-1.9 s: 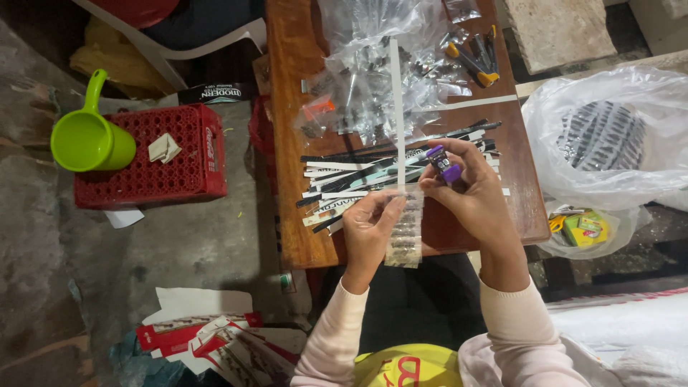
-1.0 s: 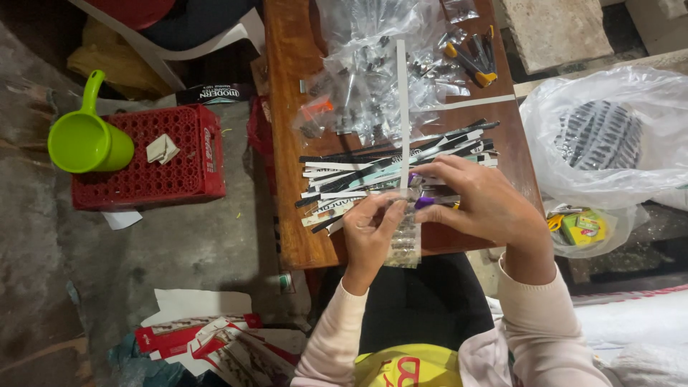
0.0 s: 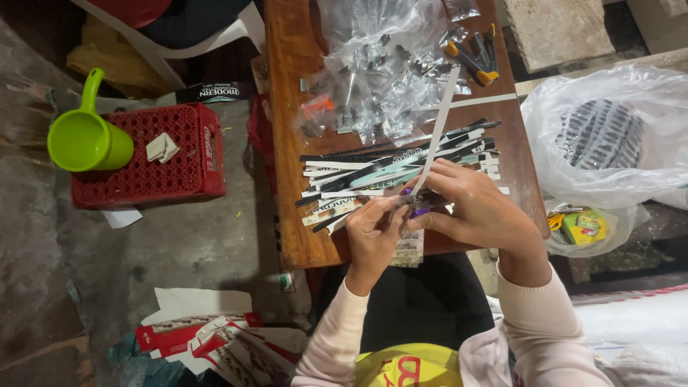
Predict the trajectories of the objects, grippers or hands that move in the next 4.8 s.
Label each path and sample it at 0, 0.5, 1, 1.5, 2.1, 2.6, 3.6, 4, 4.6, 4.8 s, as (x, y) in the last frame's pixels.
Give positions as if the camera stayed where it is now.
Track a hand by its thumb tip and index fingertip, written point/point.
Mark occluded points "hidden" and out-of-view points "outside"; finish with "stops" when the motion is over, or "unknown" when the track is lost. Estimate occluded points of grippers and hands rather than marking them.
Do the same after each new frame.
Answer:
white cardboard strip with small packets: (412, 200) (412, 199) (410, 199) (348, 212) (336, 199) (348, 207) (394, 205) (406, 197) stops
purple stapler: (425, 201) (425, 200) (424, 198) (409, 217) (430, 216) stops
small clear plastic packet: hidden hidden hidden hidden (315, 97) (366, 158) (417, 199) (411, 198) (404, 195) (404, 195)
left hand: (409, 204)/(408, 201) (412, 206)/(408, 202) (411, 207)/(407, 201) (362, 233)/(363, 232) (341, 213)/(343, 214) (356, 216)/(343, 187) (403, 214)/(401, 212) (410, 208)/(407, 205) (404, 208)/(402, 207) (404, 207)/(403, 208)
right hand: (402, 230)/(408, 195) (401, 226)/(408, 197) (402, 223)/(407, 192) (398, 242)/(395, 205) (321, 113)/(320, 91) (386, 141)/(389, 118) (436, 192)/(434, 186) (413, 192)/(418, 192) (403, 188)/(410, 179) (401, 189)/(410, 179)

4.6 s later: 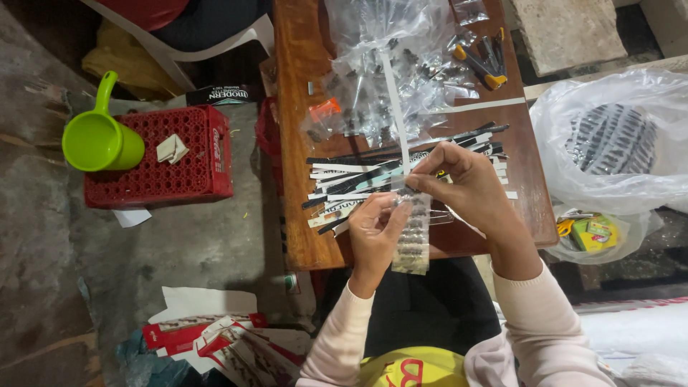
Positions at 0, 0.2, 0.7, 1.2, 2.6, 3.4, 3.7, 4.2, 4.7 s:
purple stapler: (440, 215) (440, 215) (440, 215) (440, 215) (440, 215) (436, 218) (429, 218) (476, 186) (448, 196)
left hand: (409, 204)/(407, 204) (409, 203)/(408, 204) (407, 199)/(404, 188) (402, 197)/(398, 189) (405, 195)/(403, 189) (402, 193)/(399, 190) (399, 191)/(396, 189) (413, 204)/(410, 205) (417, 205)/(413, 204)
right hand: (408, 184)/(415, 175) (406, 185)/(416, 175) (400, 190)/(409, 181) (400, 190)/(410, 183) (398, 188)/(407, 192) (429, 229)/(423, 204) (425, 228)/(417, 209) (457, 208)/(466, 165) (431, 221)/(435, 170)

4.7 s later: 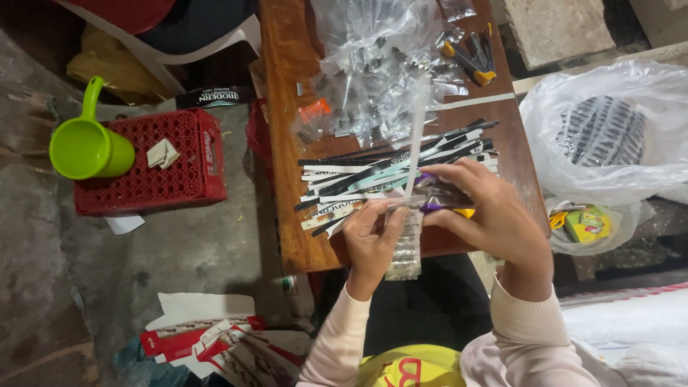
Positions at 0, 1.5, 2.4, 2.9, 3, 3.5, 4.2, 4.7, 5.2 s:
white cardboard strip with small packets: (407, 202) (403, 201) (408, 202) (410, 205) (411, 205) (413, 206) (359, 221) (347, 209) (339, 202)
purple stapler: (441, 195) (445, 180) (429, 201) (425, 205) (425, 205) (425, 205) (407, 218) (428, 211) (428, 211)
left hand: (408, 206)/(404, 205) (407, 204)/(402, 197) (408, 205)/(407, 201) (410, 207)/(408, 204) (410, 207)/(407, 205) (410, 208)/(407, 205) (368, 225)/(367, 227) (360, 216)/(355, 219) (342, 217)/(333, 215)
right hand: (422, 222)/(425, 170) (425, 201)/(423, 163) (411, 231)/(413, 184) (401, 234)/(408, 196) (402, 233)/(408, 197) (403, 227)/(409, 196) (409, 238)/(396, 207) (323, 142)/(320, 124) (291, 152)/(285, 114)

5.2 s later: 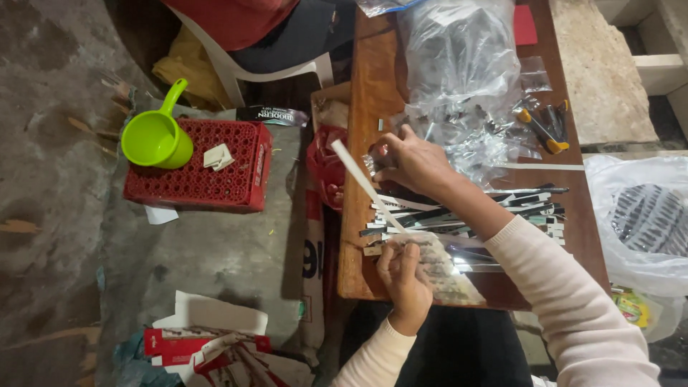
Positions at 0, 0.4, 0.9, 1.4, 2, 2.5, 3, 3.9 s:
white cardboard strip with small packets: (409, 235) (411, 233) (453, 242) (491, 257) (478, 254) (492, 259) (496, 253) (491, 251)
small clear plastic packet: (378, 161) (390, 163) (476, 213) (487, 232) (503, 259) (508, 257) (509, 248) (495, 245)
left hand: (410, 250)/(399, 246) (418, 242)/(414, 247) (459, 250)/(457, 252) (495, 272)/(489, 262) (482, 266)/(476, 261) (492, 272)/(487, 265) (498, 265)/(495, 259) (491, 253)/(488, 251)
right hand: (376, 180)/(378, 145) (389, 165)/(394, 151) (484, 197)/(483, 197) (503, 244)/(487, 225) (531, 266)/(558, 227) (524, 259)/(523, 242) (539, 239)/(545, 231) (499, 237)/(505, 233)

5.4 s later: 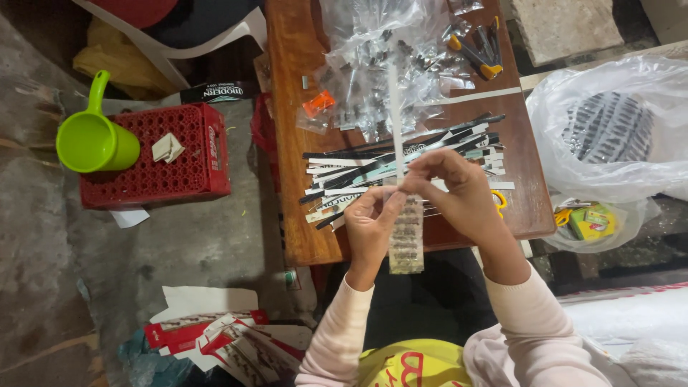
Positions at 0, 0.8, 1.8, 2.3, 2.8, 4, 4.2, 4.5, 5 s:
white cardboard strip with small packets: (403, 198) (401, 196) (397, 194) (418, 198) (419, 202) (420, 203) (421, 203) stops
purple stapler: (432, 209) (432, 209) (457, 196) (459, 197) (454, 198) (439, 203) stops
small clear plastic packet: (403, 191) (405, 190) (402, 191) (421, 198) (418, 202) hidden hidden hidden hidden
left hand: (407, 191)/(403, 191) (406, 189)/(404, 193) (405, 194)/(401, 199) (422, 202)/(417, 201) (423, 205)/(421, 202) stops
right hand: (405, 183)/(412, 167) (435, 181)/(433, 168) (454, 217)/(466, 191) (443, 222)/(444, 175) (431, 227)/(434, 178) (423, 228)/(430, 183) (417, 231)/(427, 191) (419, 227)/(426, 196) (421, 223)/(436, 198)

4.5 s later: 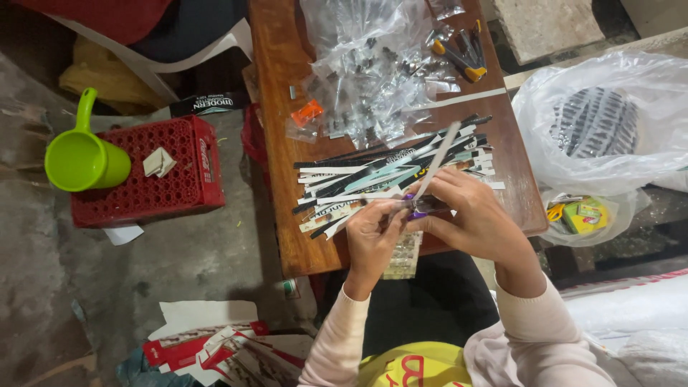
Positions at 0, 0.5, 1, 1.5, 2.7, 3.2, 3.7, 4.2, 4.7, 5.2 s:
white cardboard strip with small packets: (409, 206) (413, 205) (413, 205) (412, 205) (361, 203) (363, 215) (425, 219) (437, 218) (412, 207) (416, 204)
small clear plastic packet: hidden hidden hidden hidden (289, 122) (348, 139) (443, 222) (457, 215) (437, 185) (419, 193)
left hand: (407, 209)/(406, 206) (409, 208)/(410, 203) (409, 207)/(410, 203) (408, 207)/(409, 203) (362, 211)/(360, 217) (354, 227)/(367, 218) (425, 234)/(424, 238) (434, 227)/(432, 230) (414, 199)/(411, 202) (419, 202)/(415, 198)
right hand: (406, 229)/(411, 198) (407, 225)/(421, 200) (407, 226)/(417, 196) (404, 222)/(411, 195) (289, 136)/(301, 110) (357, 124)/(358, 124) (447, 206)/(441, 213) (466, 211)/(451, 204) (456, 176)/(458, 170) (425, 178)/(428, 178)

